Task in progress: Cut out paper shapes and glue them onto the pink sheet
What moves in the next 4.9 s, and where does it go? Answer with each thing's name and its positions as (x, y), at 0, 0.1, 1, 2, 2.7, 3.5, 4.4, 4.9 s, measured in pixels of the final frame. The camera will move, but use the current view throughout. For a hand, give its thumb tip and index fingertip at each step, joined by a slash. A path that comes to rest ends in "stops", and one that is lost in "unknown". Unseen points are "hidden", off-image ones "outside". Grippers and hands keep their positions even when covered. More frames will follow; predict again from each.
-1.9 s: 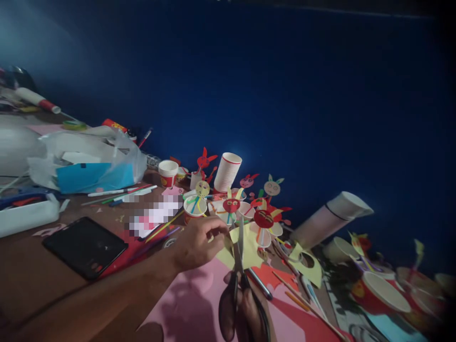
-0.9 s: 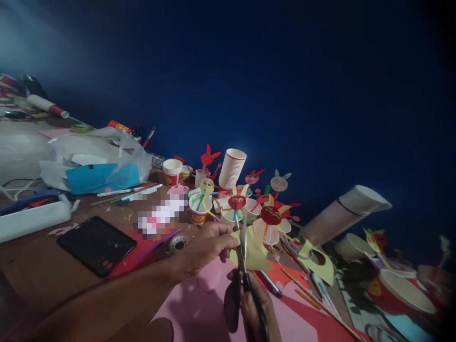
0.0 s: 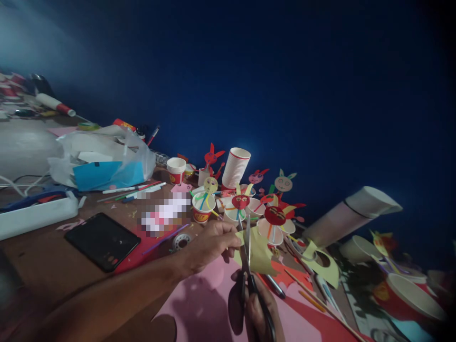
black-handled scissors: (247, 270) (246, 270) (245, 269) (244, 269) (245, 268) (242, 270) (243, 270) (237, 274)
yellow paper sheet: (255, 250) (255, 250) (255, 253) (251, 256) (251, 256) (248, 256) (247, 253) (233, 246)
left hand: (241, 241)/(237, 246) (241, 240)/(237, 246) (240, 241)/(235, 245) (237, 242)/(232, 246) (240, 239)/(233, 247) (235, 242)/(229, 244) (239, 241)/(230, 244) (231, 227)/(228, 230)
right hand: (250, 293)/(235, 286) (251, 293)/(236, 286) (246, 295)/(233, 286) (246, 292)/(226, 274) (245, 293)/(233, 272) (239, 296)/(234, 281) (242, 294)/(233, 279) (240, 302)/(228, 286)

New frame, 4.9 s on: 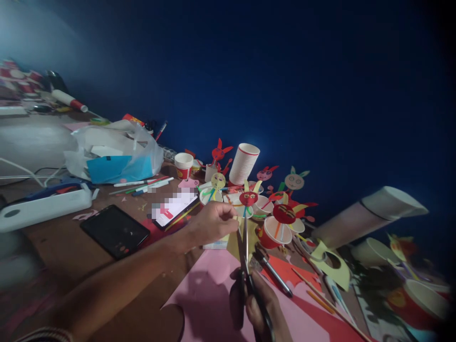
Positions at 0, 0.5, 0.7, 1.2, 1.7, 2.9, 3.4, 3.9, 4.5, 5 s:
black-handled scissors: (245, 270) (245, 271) (246, 271) (249, 270) (250, 270) (256, 266) stops
yellow paper sheet: (241, 242) (233, 242) (235, 244) (239, 249) (241, 251) (244, 248) (245, 250) stops
left hand: (239, 223)/(237, 226) (233, 227)/(229, 230) (236, 229)/(230, 232) (240, 235)/(237, 238) (242, 236)/(239, 239) (244, 227)/(238, 234) (245, 231)/(239, 239) (245, 233)/(239, 240) stops
right hand: (248, 298)/(236, 282) (252, 297)/(239, 284) (256, 302)/(236, 287) (249, 294)/(242, 282) (250, 293)/(243, 282) (260, 289)/(247, 282) (254, 286)/(245, 278) (253, 287)/(245, 280) (257, 289)/(247, 281) (257, 291)/(249, 286)

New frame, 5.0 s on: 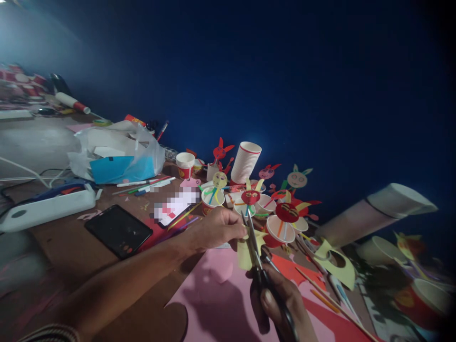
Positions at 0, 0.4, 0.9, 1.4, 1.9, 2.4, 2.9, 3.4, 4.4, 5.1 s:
black-handled scissors: (257, 264) (256, 264) (256, 264) (255, 266) (255, 267) (297, 261) (292, 262) (284, 264) (296, 259) (274, 261)
yellow paper sheet: (248, 250) (247, 250) (245, 250) (243, 250) (244, 249) (253, 250) (259, 290) (255, 292) outside outside
small yellow paper circle: hidden hidden hidden hidden hidden hidden hidden hidden (272, 262) (255, 254)
left hand: (249, 233)/(243, 239) (248, 233)/(243, 239) (247, 233)/(239, 238) (245, 234)/(237, 239) (244, 234)/(237, 239) (247, 239)/(240, 244) (260, 285)/(250, 290) (265, 275)/(249, 291) (278, 268)/(269, 265) (257, 238)/(253, 241)
right hand: (260, 290)/(252, 285) (260, 289)/(251, 284) (258, 293)/(250, 284) (255, 294)/(245, 282) (253, 294)/(245, 282) (308, 299)/(282, 266) (265, 283)/(275, 261) (262, 285)/(269, 264) (272, 263)/(280, 253) (267, 268)/(262, 258)

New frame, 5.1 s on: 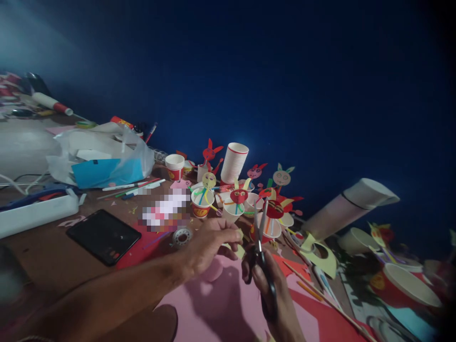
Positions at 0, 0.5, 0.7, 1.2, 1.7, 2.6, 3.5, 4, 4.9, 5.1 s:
black-handled scissors: (259, 256) (244, 259) (243, 259) (244, 261) (244, 259) (246, 260) (259, 256) (251, 258) (246, 258) (246, 259)
small yellow paper circle: (240, 250) (235, 228) (236, 228) (237, 230) (237, 231) (237, 232) (237, 230) (235, 226) (236, 231) (236, 231)
right hand: (252, 263)/(249, 254) (238, 275)/(236, 262) (238, 275)/(235, 262) (237, 278)/(236, 264) (236, 275)/(236, 263) (236, 281)/(235, 265) (252, 271)/(250, 260) (244, 277)/(242, 260) (234, 281)/(239, 259) (235, 282)/(240, 259)

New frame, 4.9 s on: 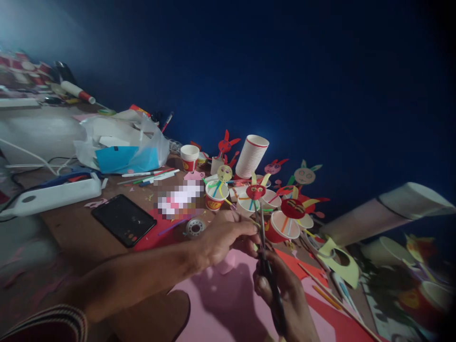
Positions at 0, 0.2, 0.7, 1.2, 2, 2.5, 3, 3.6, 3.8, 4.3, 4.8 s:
black-handled scissors: (264, 256) (263, 257) (266, 259) (268, 260) (284, 252) (281, 252) (278, 253) (277, 254) (274, 257) (265, 260) (266, 261)
left hand: (259, 230)/(258, 233) (259, 229)/(258, 234) (259, 230)/(258, 232) (258, 229)/(256, 233) (259, 221)/(258, 227) (260, 226)/(258, 226) (260, 224)/(256, 226) (259, 223)/(257, 225) (261, 223)/(257, 226) (255, 223)/(254, 222) (253, 227)/(252, 226)
right hand: (251, 278)/(255, 256) (253, 280)/(256, 256) (257, 276)/(258, 258) (257, 281)/(259, 262) (282, 267)/(276, 266) (277, 262)/(271, 256) (275, 265)/(269, 255) (271, 269)/(267, 257) (270, 272)/(263, 254) (261, 280)/(256, 259) (260, 282)/(255, 261)

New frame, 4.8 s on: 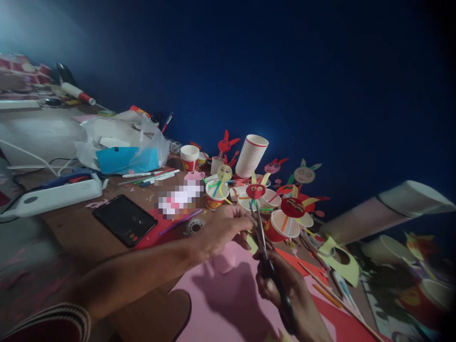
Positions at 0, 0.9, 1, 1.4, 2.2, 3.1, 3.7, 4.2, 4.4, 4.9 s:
black-handled scissors: (266, 259) (266, 259) (266, 260) (267, 260) (269, 260) (275, 255) (291, 246) (291, 249) (293, 248) (288, 248)
small yellow paper circle: (252, 225) (252, 227) (252, 227) (252, 228) (254, 228) (255, 227) (262, 244) (268, 256) (270, 254) (268, 258)
left hand: (252, 226)/(252, 224) (254, 227)/(253, 225) (254, 227)/(254, 226) (253, 226)/(253, 225) (260, 227)/(255, 228) (257, 228)/(255, 232) (262, 236)/(260, 247) (266, 245)/(267, 260) (261, 239)/(267, 251) (273, 254)/(270, 259)
right hand: (260, 280)/(255, 259) (257, 282)/(257, 260) (256, 283)/(257, 259) (255, 283)/(257, 261) (259, 279)/(259, 259) (272, 269)/(266, 261) (272, 262)/(277, 248) (273, 257)/(276, 245) (275, 257)/(278, 245) (270, 261)/(274, 245)

